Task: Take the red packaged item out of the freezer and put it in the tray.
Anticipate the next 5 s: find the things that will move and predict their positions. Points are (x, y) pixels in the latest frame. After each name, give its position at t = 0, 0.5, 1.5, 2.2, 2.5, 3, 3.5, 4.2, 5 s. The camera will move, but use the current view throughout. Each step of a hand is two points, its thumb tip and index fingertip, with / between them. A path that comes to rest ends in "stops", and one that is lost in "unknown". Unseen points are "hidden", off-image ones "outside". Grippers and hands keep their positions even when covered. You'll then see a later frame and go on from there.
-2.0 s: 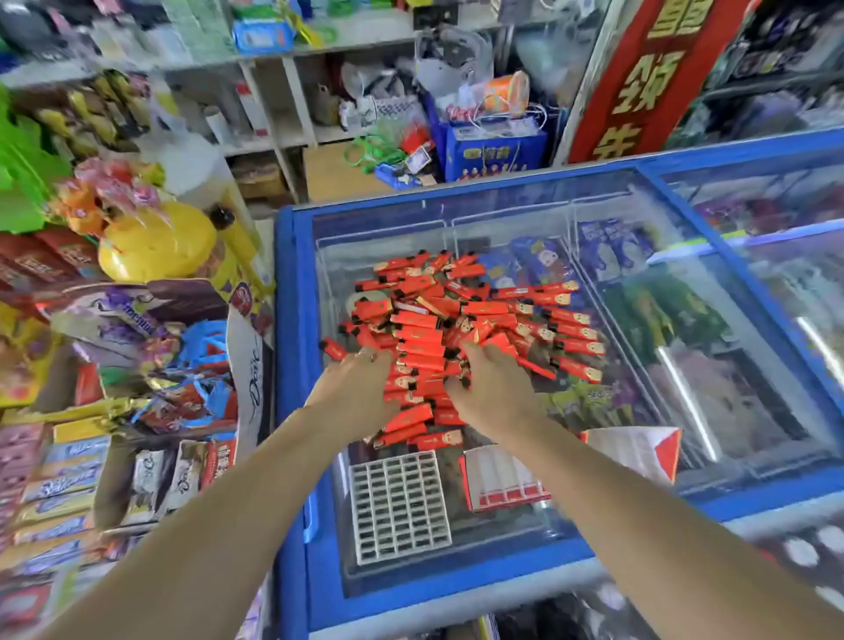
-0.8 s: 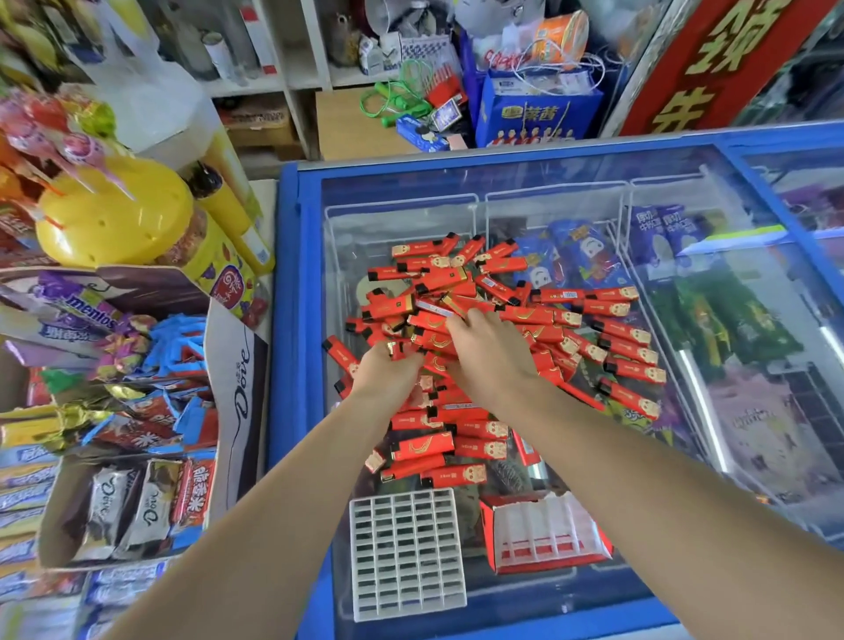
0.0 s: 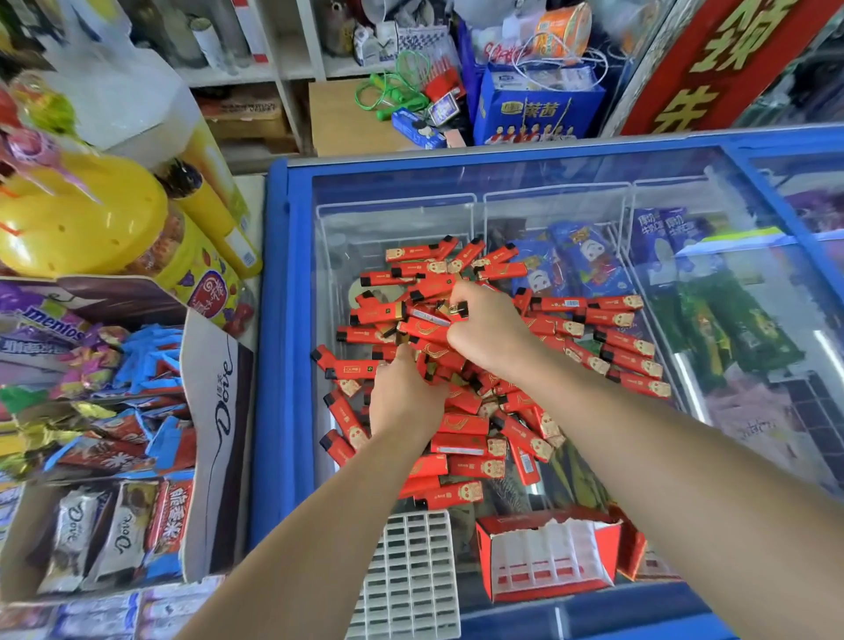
bunch of red lighters: (415, 359) (414, 361) (373, 350) (438, 333) (536, 384) (680, 494) (654, 486) (637, 478) (638, 481)
bunch of red lighters: (458, 311) (449, 323) (434, 350) (492, 356) (650, 432) (829, 566) (707, 559) (699, 562) (704, 545)
left hand: (442, 383)/(422, 366) (453, 388)/(418, 376) (399, 350)/(398, 361) (472, 331)/(438, 345) (567, 364)/(543, 361) (735, 537)/(677, 509) (681, 505)/(647, 474) (665, 499)/(629, 480) (671, 502)/(635, 476)
right hand: (462, 334)/(447, 313) (459, 351)/(454, 325) (423, 375)/(451, 374) (452, 367)/(456, 375) (614, 363)/(598, 391) (776, 557)/(790, 551) (684, 551)/(682, 534) (676, 545)/(677, 526) (708, 547)/(699, 534)

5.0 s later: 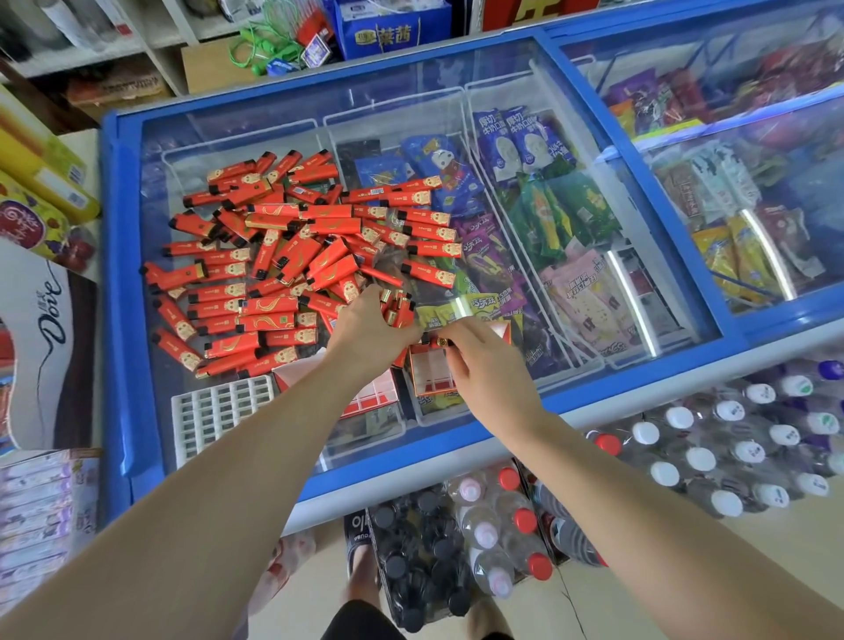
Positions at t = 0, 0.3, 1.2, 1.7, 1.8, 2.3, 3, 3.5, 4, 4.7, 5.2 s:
bunch of red lighters: (396, 309) (396, 308) (431, 297) (406, 302) (406, 305) (417, 310) (402, 307) (406, 311) (430, 323) (445, 286) (429, 312)
left hand: (421, 320)/(397, 307) (426, 317)/(402, 308) (457, 274)/(440, 306) (433, 312)/(410, 309) (435, 315)/(409, 309) (445, 310)/(421, 316) (431, 313)/(408, 318) (436, 319)/(418, 319) (449, 287)/(450, 298) (465, 280)/(468, 290) (443, 311)/(447, 295)
right hand: (453, 348)/(444, 340) (458, 358)/(446, 337) (446, 335)/(461, 288) (479, 341)/(473, 335) (474, 345)/(468, 339) (474, 347)/(467, 336) (507, 324)/(502, 315) (495, 352)/(489, 345) (504, 330)/(488, 311) (486, 321)/(474, 295) (512, 336)/(499, 323)

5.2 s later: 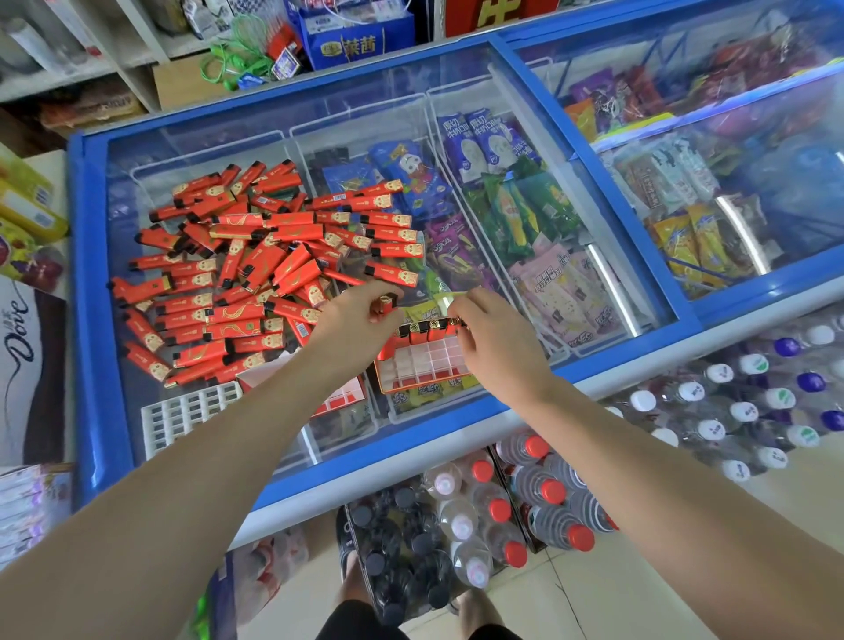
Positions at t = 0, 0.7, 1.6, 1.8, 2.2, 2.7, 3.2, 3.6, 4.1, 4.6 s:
bunch of red lighters: (385, 310) (384, 338) (376, 339) hidden hidden hidden hidden hidden hidden hidden
bunch of red lighters: hidden hidden hidden hidden hidden hidden (232, 309) (232, 307) (241, 239) (313, 229)
bunch of red lighters: hidden hidden hidden hidden hidden hidden (263, 219) (289, 227) (295, 212) (355, 254)
left hand: (398, 308)/(403, 293) (375, 345)/(379, 328) (379, 345)/(361, 331) (304, 303)/(289, 297) (199, 332)/(194, 291) (240, 342)/(228, 297) (249, 337)/(240, 293) (245, 322)/(241, 299) (255, 252)/(250, 259) (341, 237)/(337, 241)
right hand: (468, 330)/(455, 318) (472, 339)/(457, 326) (449, 323)/(435, 302) (375, 299)/(362, 280) (282, 298)/(251, 258) (270, 281)/(249, 259) (261, 224)/(268, 206) (293, 240)/(298, 213) (276, 231)/(286, 221) (334, 255)/(329, 240)

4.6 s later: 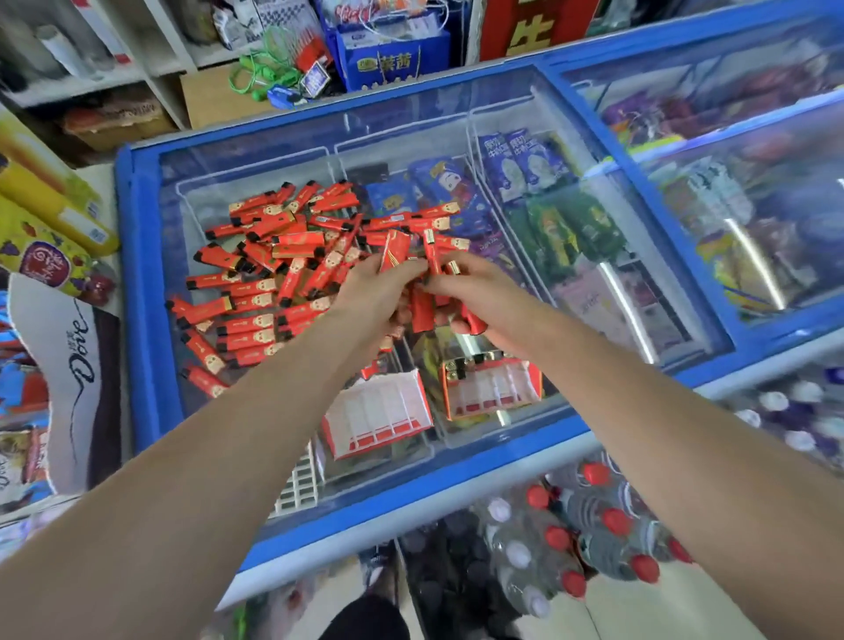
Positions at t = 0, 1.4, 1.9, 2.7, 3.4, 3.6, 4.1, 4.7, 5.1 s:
bunch of red lighters: (396, 257) (430, 344) (436, 340) (441, 340) (440, 340) (443, 340) (452, 326) (476, 318) (465, 337)
bunch of red lighters: (442, 284) (485, 381) (491, 383) (496, 370) (490, 367) (490, 362) (497, 361) (506, 367) (506, 367)
left hand: (423, 265)/(419, 270) (451, 367)/(418, 363) (465, 360)/(427, 365) (465, 361)/(422, 359) (468, 362)/(423, 359) (470, 363)/(423, 358) (484, 341)/(454, 357) (497, 323)/(489, 339) (485, 338)/(465, 354)
right hand: (420, 284)/(417, 270) (485, 387)/(480, 370) (482, 380)/(494, 370) (507, 378)/(498, 366) (504, 371)/(498, 366) (510, 372)/(505, 368) (520, 364)/(517, 356) (529, 372)/(525, 333) (526, 375)/(516, 361)

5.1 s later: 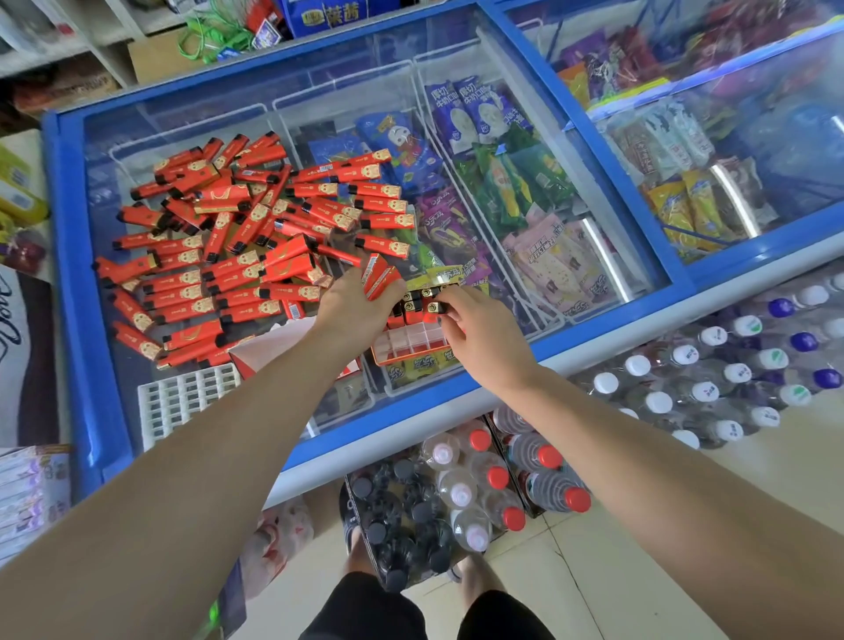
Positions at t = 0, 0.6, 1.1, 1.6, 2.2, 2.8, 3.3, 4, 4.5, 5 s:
bunch of red lighters: (380, 277) (390, 281) (407, 286) (403, 282) (409, 263) (388, 269) (379, 281) (370, 281) (381, 314) (379, 330)
left hand: (400, 277)/(381, 294) (407, 288)/(395, 290) (423, 302)/(397, 282) (416, 275)/(397, 300) (417, 277)/(419, 286) (398, 280)/(402, 292) (390, 288)/(387, 280) (356, 283)/(346, 278) (351, 313)/(362, 304) (335, 322)/(344, 302)
right hand: (447, 314)/(437, 302) (442, 311)/(441, 307) (438, 309)/(441, 302) (451, 311)/(451, 315) (450, 309)/(460, 294) (470, 304)/(454, 285) (461, 312)/(455, 303) (401, 295)/(400, 275) (405, 311)/(394, 300) (393, 334)/(384, 323)

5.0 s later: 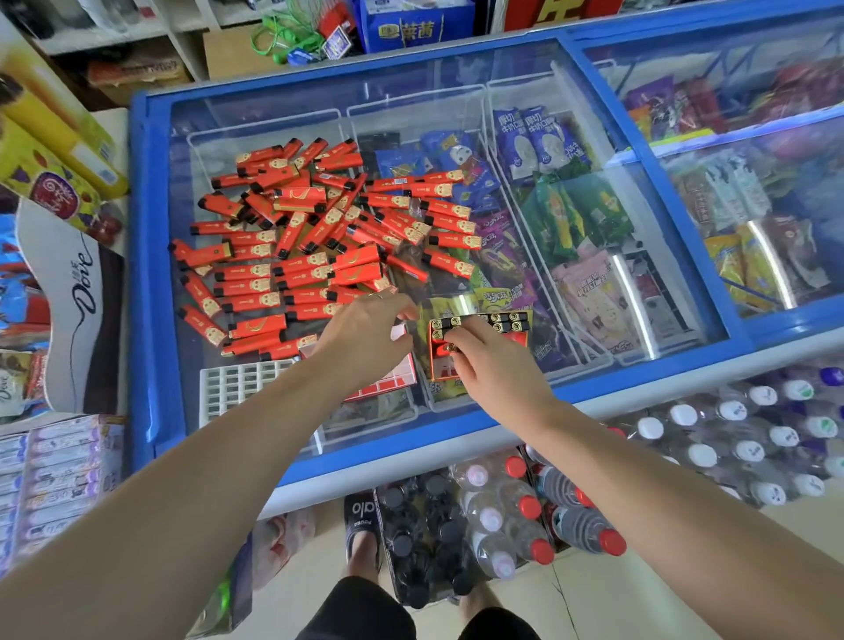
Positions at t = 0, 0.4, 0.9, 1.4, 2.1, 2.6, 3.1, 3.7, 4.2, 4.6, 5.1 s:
bunch of red lighters: hidden hidden hidden hidden (316, 169) (369, 140) (418, 190) (446, 196) (517, 264) (522, 306) (487, 348)
bunch of red lighters: hidden hidden hidden hidden hidden hidden (338, 166) (393, 176) (462, 267) (452, 304) (433, 311)
left hand: (405, 335)/(414, 316) (382, 336)/(392, 316) (296, 306)/(293, 273) (253, 273)/(241, 243) (247, 227)/(234, 179) (309, 160)/(310, 136) (328, 166)/(331, 154) (420, 188)/(414, 198) (493, 286)/(489, 293) (477, 317)/(471, 322) (450, 335)/(432, 322)
right hand: (458, 353)/(451, 342) (451, 364)/(447, 354) (366, 272)/(350, 238) (359, 270)/(344, 248) (317, 188)/(313, 167) (365, 151)/(369, 154) (409, 188)/(410, 179) (436, 189)/(450, 180) (497, 265)/(502, 253) (517, 314)/(513, 285) (482, 350)/(479, 341)

